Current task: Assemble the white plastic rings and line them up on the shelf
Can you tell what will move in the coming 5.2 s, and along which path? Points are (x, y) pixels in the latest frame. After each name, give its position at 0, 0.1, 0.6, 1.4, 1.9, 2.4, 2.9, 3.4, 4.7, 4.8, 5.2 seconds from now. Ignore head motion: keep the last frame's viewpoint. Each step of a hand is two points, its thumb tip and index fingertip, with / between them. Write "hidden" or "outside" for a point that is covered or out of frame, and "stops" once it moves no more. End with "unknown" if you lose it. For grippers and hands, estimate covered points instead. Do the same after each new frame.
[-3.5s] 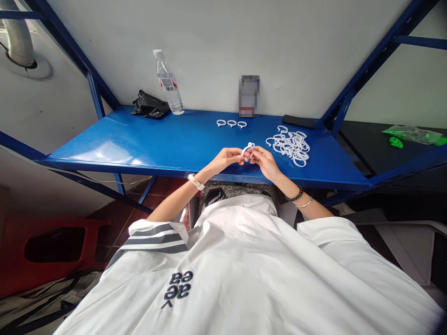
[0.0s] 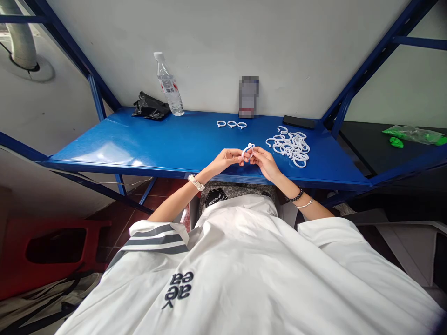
left hand: (247, 158)/(250, 157) (246, 159)/(250, 158) (245, 153)/(245, 160) (245, 153)/(248, 146) stops

